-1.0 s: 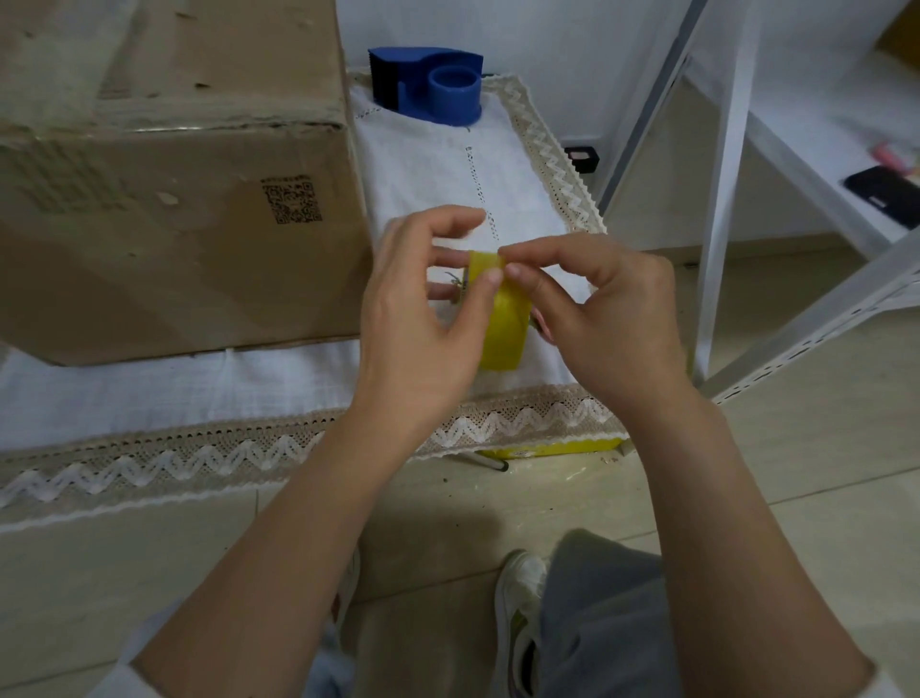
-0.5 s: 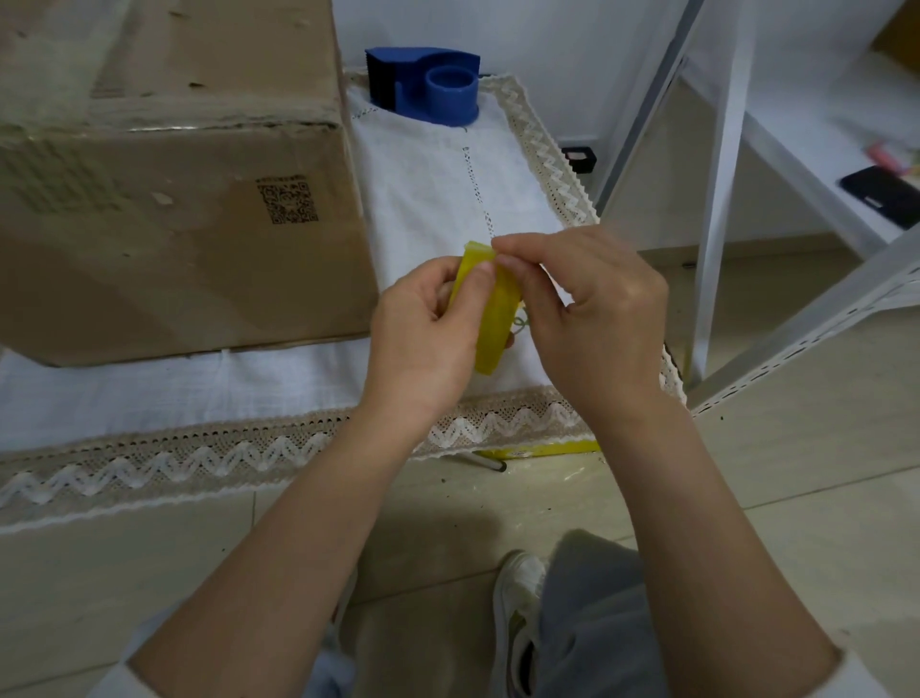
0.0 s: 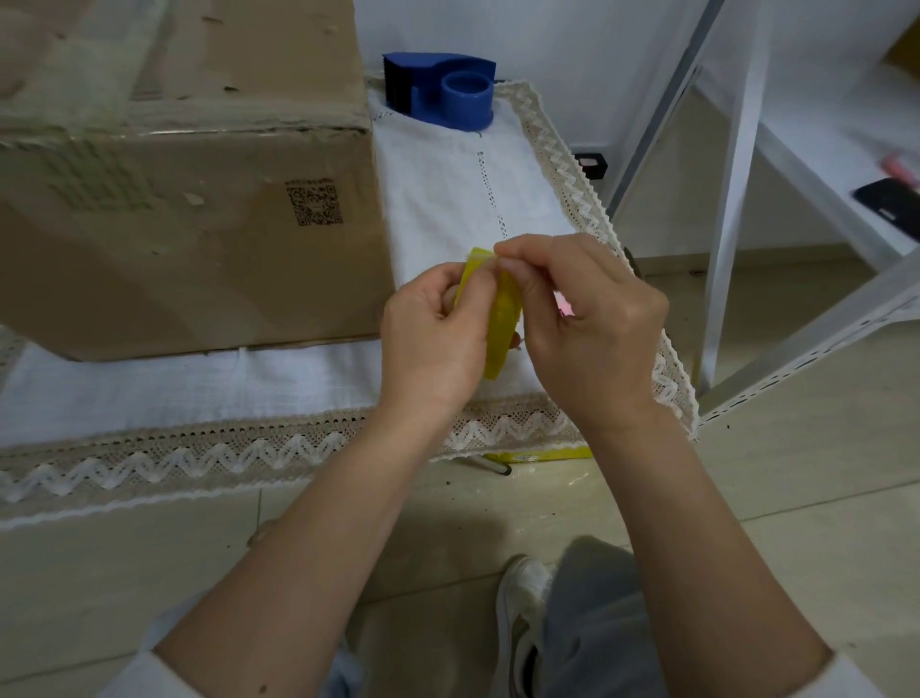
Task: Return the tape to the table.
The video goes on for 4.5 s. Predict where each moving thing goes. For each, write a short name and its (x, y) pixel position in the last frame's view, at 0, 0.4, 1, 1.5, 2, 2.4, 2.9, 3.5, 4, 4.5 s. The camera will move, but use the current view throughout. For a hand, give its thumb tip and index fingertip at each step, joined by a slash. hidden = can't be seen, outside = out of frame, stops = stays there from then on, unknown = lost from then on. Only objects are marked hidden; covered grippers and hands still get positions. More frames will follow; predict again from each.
yellow tape roll: (490, 311) (502, 292) (507, 277) (497, 274) (495, 266) (516, 219) (452, 156) (441, 169) stops
small pink oval cutter: (562, 305) (562, 305) (562, 305) (562, 305) (562, 305) (562, 305) (562, 305) (562, 305) (562, 325) (536, 229)
left hand: (490, 271)/(503, 301) (508, 260)/(518, 275) (522, 275)/(530, 279) (502, 245)/(494, 292) (480, 225)/(493, 282) (492, 279)/(495, 289) (494, 313)/(496, 296) (490, 322)/(498, 304) (519, 360)/(515, 309) (527, 346)/(508, 283)
right hand: (525, 244)/(514, 246) (541, 239)/(532, 232) (550, 238)/(546, 234) (520, 254)/(511, 259) (513, 270)/(505, 255) (538, 236)/(536, 211) (475, 168)/(453, 150) (489, 240)/(505, 223) (540, 331)/(580, 318) (520, 237)/(545, 226)

